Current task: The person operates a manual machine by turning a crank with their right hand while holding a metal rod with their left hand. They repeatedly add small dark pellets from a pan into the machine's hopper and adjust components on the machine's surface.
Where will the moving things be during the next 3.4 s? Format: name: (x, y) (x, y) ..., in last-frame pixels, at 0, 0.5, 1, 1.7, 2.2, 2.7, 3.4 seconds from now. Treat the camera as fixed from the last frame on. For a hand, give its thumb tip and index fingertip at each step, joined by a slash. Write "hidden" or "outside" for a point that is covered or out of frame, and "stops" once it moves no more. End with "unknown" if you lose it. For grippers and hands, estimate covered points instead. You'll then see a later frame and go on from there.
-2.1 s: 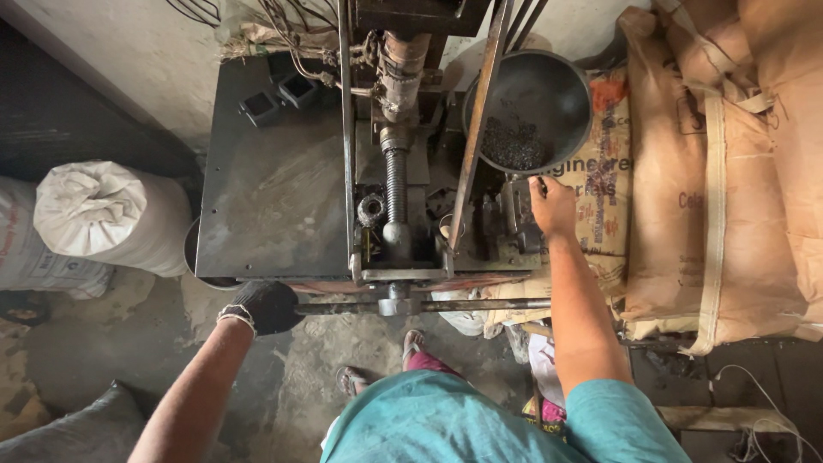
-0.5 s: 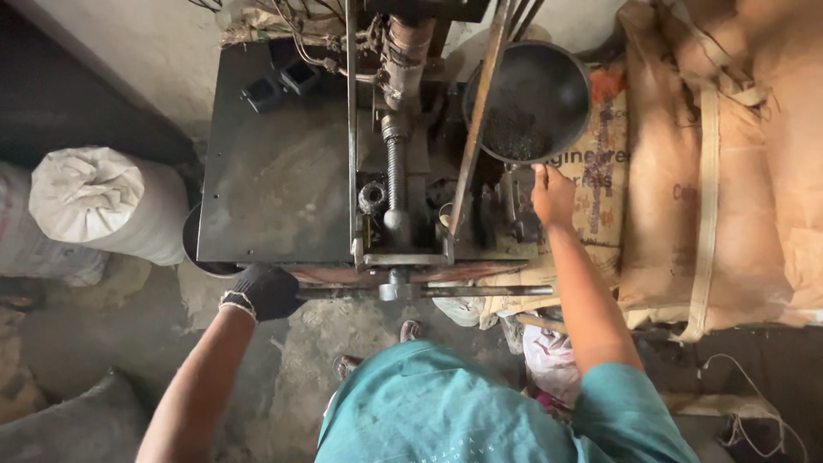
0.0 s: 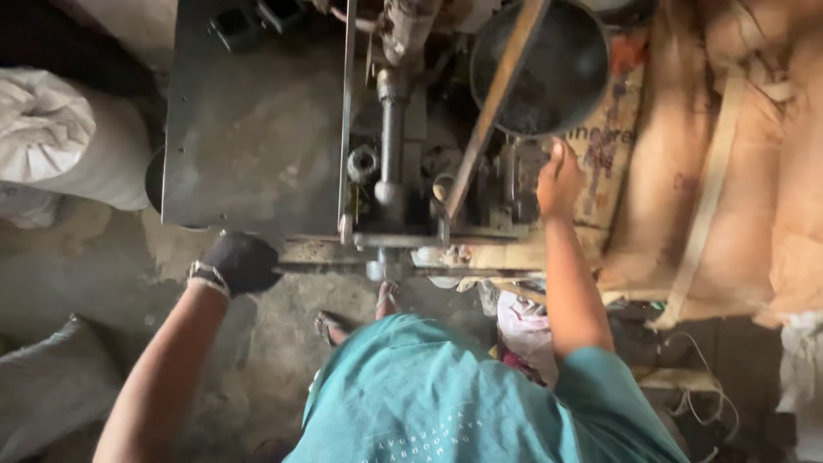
long metal crank bar: (390, 270) (392, 258) (391, 251) (393, 260) (393, 255) (393, 261) (394, 270)
small black-handled lever: (556, 154) (539, 208) (542, 204) (541, 228) (540, 223) (558, 144) hidden
left hand: (275, 272)/(267, 269) (279, 265)/(270, 253) (277, 259)/(272, 249) (284, 256)/(274, 249) (286, 251)/(278, 248) (288, 257)/(279, 254) (293, 265)/(283, 265)
right hand: (558, 150)/(551, 143) (538, 193)/(538, 189) (546, 199)/(545, 191) (558, 212)/(544, 213) (559, 208)/(551, 208) (546, 137)/(558, 136) (528, 73)/(531, 67)

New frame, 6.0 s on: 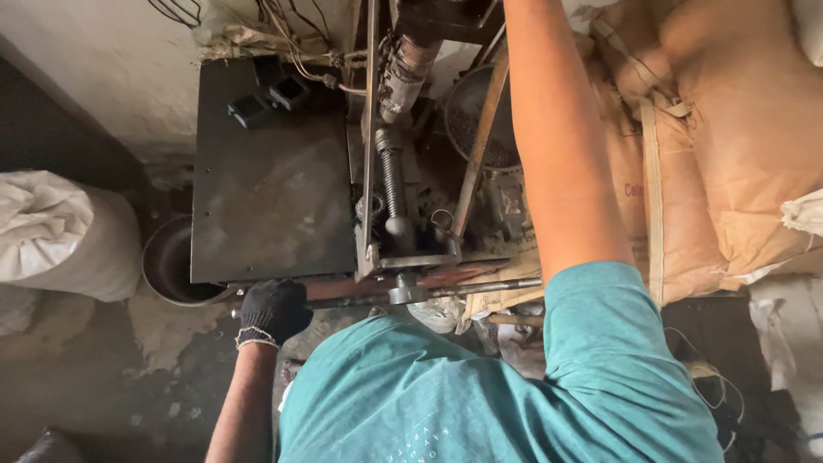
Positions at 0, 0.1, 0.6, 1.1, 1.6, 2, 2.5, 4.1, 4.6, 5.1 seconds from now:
long metal crank bar: (405, 295) (405, 292) (413, 292) (414, 301) (420, 299) stops
left hand: (304, 309)/(299, 301) (306, 307)/(298, 300) (310, 308)/(299, 307) (306, 318)/(295, 318) (311, 322)/(303, 318) (311, 328)/(304, 323) (309, 313)/(305, 308) (319, 324)/(312, 317) (315, 325)/(305, 322) (310, 318)/(300, 319)
right hand: outside (611, 3)/(613, 5) (542, 151)/(545, 151) (531, 173)/(529, 173) (533, 179)/(532, 182) (534, 178)/(537, 177) (539, 179)/(537, 183) (441, 122)/(444, 120) unknown

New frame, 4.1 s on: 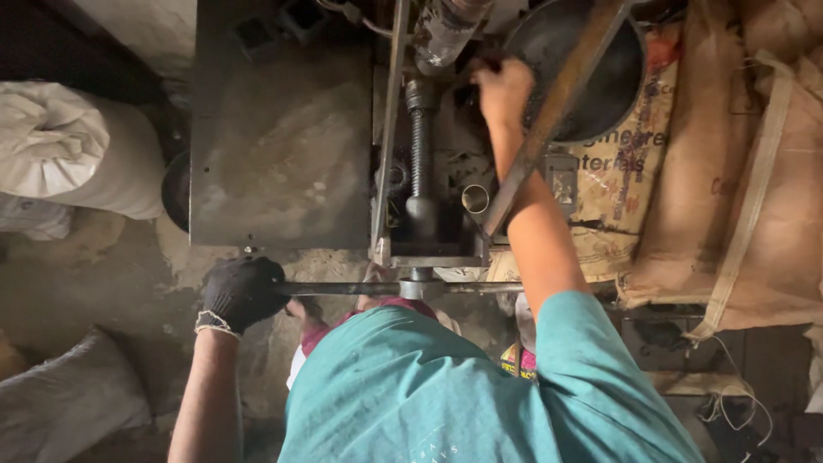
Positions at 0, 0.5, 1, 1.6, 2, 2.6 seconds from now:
long metal crank bar: (417, 288) (408, 296) (402, 293) (426, 287) (424, 294) (440, 303)
left hand: (283, 293)/(277, 284) (276, 293)/(269, 287) (272, 286)/(265, 282) (285, 288)/(272, 288) (313, 291)/(312, 277) (271, 229)/(279, 215)

